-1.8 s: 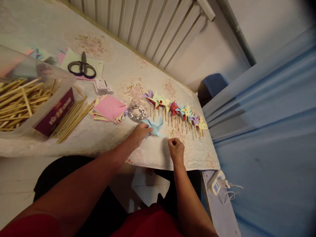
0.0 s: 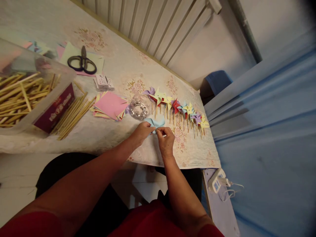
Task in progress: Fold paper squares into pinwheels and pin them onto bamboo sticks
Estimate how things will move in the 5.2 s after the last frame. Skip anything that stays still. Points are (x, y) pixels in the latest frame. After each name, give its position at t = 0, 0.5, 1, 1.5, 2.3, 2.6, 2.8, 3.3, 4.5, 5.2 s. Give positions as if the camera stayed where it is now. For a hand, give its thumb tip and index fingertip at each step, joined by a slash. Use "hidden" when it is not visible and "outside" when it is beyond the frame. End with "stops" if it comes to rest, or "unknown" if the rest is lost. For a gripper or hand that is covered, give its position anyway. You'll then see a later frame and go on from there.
left hand: (158, 128)/(155, 130) (158, 129)/(155, 130) (154, 129)/(154, 131) (153, 129)/(153, 131) stops

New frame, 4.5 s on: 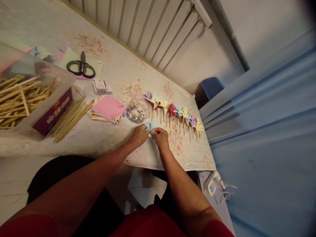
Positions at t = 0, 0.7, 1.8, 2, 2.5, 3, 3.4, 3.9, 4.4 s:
right hand: (152, 131)/(151, 133) (152, 131)/(151, 133) (151, 131)/(154, 135) (152, 131)/(153, 133) (151, 131)/(151, 131) (152, 132)/(152, 132) (152, 132)/(152, 133) (157, 133)/(156, 134) (158, 141)/(156, 138)

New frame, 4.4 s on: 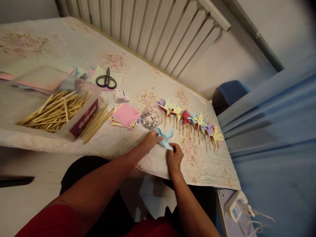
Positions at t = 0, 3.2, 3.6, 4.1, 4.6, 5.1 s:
light blue paper pinwheel: (164, 138) hidden (160, 142) (149, 145) stops
bamboo stick: hidden (65, 177) (172, 163) (186, 160) stops
right hand: (171, 148)/(169, 145) (81, 162)/(78, 164) (174, 160)/(169, 153) (186, 157)/(184, 156) (187, 155)/(186, 158) (188, 156)/(186, 155)

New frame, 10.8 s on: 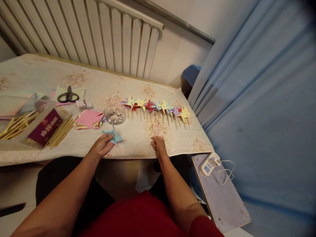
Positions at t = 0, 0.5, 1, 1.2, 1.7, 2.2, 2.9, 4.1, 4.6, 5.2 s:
light blue paper pinwheel: (114, 136) (114, 136) (114, 136) (114, 136) (114, 136) (114, 137) (115, 135) (125, 128) (122, 129) (122, 129)
bamboo stick: (154, 141) (154, 141) (154, 141) (154, 141) (154, 141) (154, 141) (155, 144) (138, 137) (131, 138) (130, 135)
left hand: (116, 135)/(113, 134) (116, 135)/(113, 134) (116, 135)/(114, 134) (116, 135)/(114, 134) (116, 135)/(115, 134) (116, 135)/(115, 133) (117, 134)/(116, 134) (125, 128)/(127, 129) (122, 128)/(122, 130) (121, 129)/(121, 130)
right hand: (153, 138)/(153, 138) (153, 137)/(153, 138) (153, 137)/(153, 138) (153, 138)/(153, 139) (154, 138)/(153, 139) (153, 138)/(152, 138) (154, 139)/(153, 138) (134, 129)/(136, 126) (128, 131)/(130, 129) (128, 130)/(129, 133)

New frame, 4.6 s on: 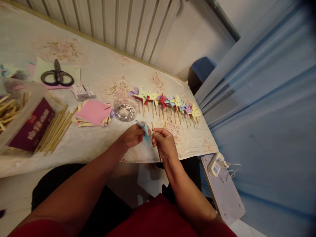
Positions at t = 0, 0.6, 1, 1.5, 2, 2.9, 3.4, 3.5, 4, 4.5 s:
bamboo stick: (156, 142) (155, 139) (154, 138) (151, 138) (148, 139) stops
right hand: (153, 134)/(153, 131) (152, 132)/(153, 136) (152, 133)/(151, 135) (149, 134)/(149, 135) (146, 134)/(148, 137) stops

